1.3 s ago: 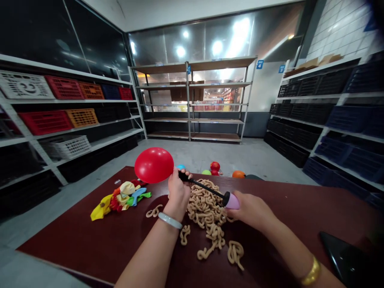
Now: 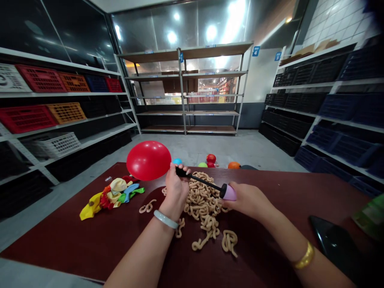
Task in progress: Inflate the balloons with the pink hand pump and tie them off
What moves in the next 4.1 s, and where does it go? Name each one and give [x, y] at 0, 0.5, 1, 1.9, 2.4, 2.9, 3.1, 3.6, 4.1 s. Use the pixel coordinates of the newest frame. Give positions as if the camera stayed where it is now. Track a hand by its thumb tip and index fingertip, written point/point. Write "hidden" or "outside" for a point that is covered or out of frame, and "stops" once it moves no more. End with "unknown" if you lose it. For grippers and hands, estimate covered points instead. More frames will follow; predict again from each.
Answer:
red balloon: [149, 160] [169, 167] [135, 160] [157, 156] [149, 164] [166, 165] [164, 161] [140, 161] [168, 164]
pink hand pump: [229, 193] [224, 195] [226, 193] [224, 192] [228, 194] [223, 194] [222, 192] [231, 193] [231, 193]
left hand: [174, 161]/[177, 167] [201, 171]/[203, 178] [166, 158]/[170, 165] [186, 163]/[188, 169] [181, 164]/[183, 170] [201, 172]/[202, 179] [195, 168]/[197, 174] [172, 161]/[175, 165] [201, 170]/[205, 177]
right hand: [222, 202]/[230, 194] [214, 203]/[223, 197] [219, 202]/[223, 189] [215, 200]/[221, 192] [221, 201]/[227, 194] [216, 202]/[222, 194] [215, 200]/[222, 192] [222, 201]/[230, 194] [216, 202]/[222, 189]

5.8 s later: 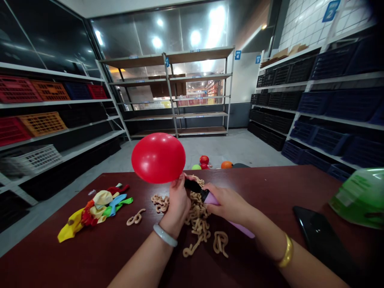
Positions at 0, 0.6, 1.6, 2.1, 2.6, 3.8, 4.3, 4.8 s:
red balloon: [158, 158] [159, 159] [207, 163] [228, 168] [226, 157] [212, 167] [223, 163] [219, 159]
pink hand pump: [223, 191] [233, 187] [258, 199] stops
left hand: [181, 171]/[181, 176] [177, 173]/[179, 176] [210, 194]/[204, 207] [209, 196]/[202, 206] [217, 191]/[213, 203] [213, 190]/[205, 176] [208, 184]/[211, 182] [220, 193]/[217, 200]

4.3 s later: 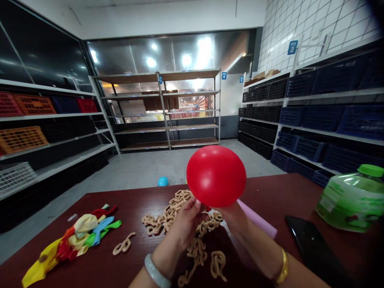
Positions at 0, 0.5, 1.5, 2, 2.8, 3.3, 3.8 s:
red balloon: [216, 176] [213, 172] [151, 160] [146, 169] [165, 168] [173, 170] [174, 172]
tan curly balloon tie: hidden hidden hidden hidden [174, 190] [179, 191] [180, 183]
left hand: [202, 199]/[205, 197] [215, 208]/[212, 216] [157, 184]/[156, 185] [155, 183]/[156, 186] [174, 188]/[171, 191] [176, 188]/[175, 191] [177, 187]/[177, 192]

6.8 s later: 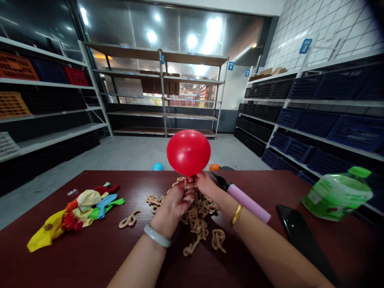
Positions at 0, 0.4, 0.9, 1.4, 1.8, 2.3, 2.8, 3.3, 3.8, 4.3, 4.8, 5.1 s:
red balloon: [188, 152] [192, 155] [192, 155] [192, 153] [192, 154] [194, 153] [191, 155] [192, 157] [191, 156] [200, 159] [192, 155] [192, 158]
tan curly balloon tie: [187, 182] [188, 181] [194, 182] [196, 181] [191, 181] [194, 182] [198, 182] [196, 181] [199, 181] [196, 181] stops
left hand: [193, 183]/[189, 181] [190, 176]/[188, 182] [195, 182]/[198, 184] [195, 179]/[198, 181] [190, 177]/[192, 178] [195, 180]/[197, 177] [197, 179]/[200, 179] stops
right hand: [191, 175]/[186, 177] [189, 179]/[187, 183] [198, 181]/[195, 181] [200, 179]/[197, 180] [194, 182]/[195, 184] [197, 181]/[197, 178] [199, 180]/[200, 180] [199, 178]/[198, 178] [202, 178]/[202, 180] [200, 177]/[199, 178] [201, 177]/[198, 178] [199, 179]/[199, 180]

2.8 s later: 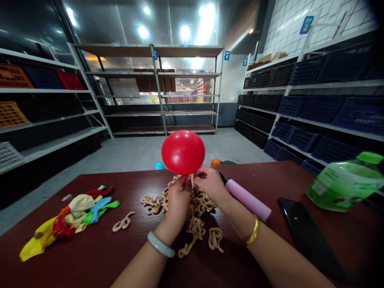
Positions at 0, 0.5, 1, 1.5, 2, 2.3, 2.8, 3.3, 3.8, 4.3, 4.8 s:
red balloon: [183, 152] [184, 154] [182, 153] [192, 155] [183, 152] [184, 155] [182, 150] [182, 150] [185, 149] [182, 149] [182, 155]
tan curly balloon tie: [192, 180] [189, 180] [193, 179] [189, 179] [189, 180] [189, 181] [190, 181] [189, 180] [191, 180] [194, 179] [203, 181]
left hand: [190, 177]/[194, 176] [189, 176]/[192, 176] [191, 178]/[195, 178] [189, 176]/[193, 175] [190, 177]/[193, 175] [190, 178]/[193, 177] [188, 175]/[191, 175] [188, 177]/[190, 175] [188, 174]/[189, 174] [189, 177]/[193, 176] [202, 181]/[206, 185]

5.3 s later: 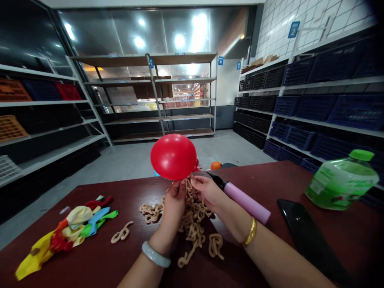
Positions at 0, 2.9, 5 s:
light blue uninflated balloon: [97, 217] [77, 205] [103, 188]
left hand: [186, 182]/[190, 184] [153, 182]/[160, 178] unknown
right hand: [189, 179]/[189, 181] [93, 191]/[99, 188] [114, 192]/[111, 185]

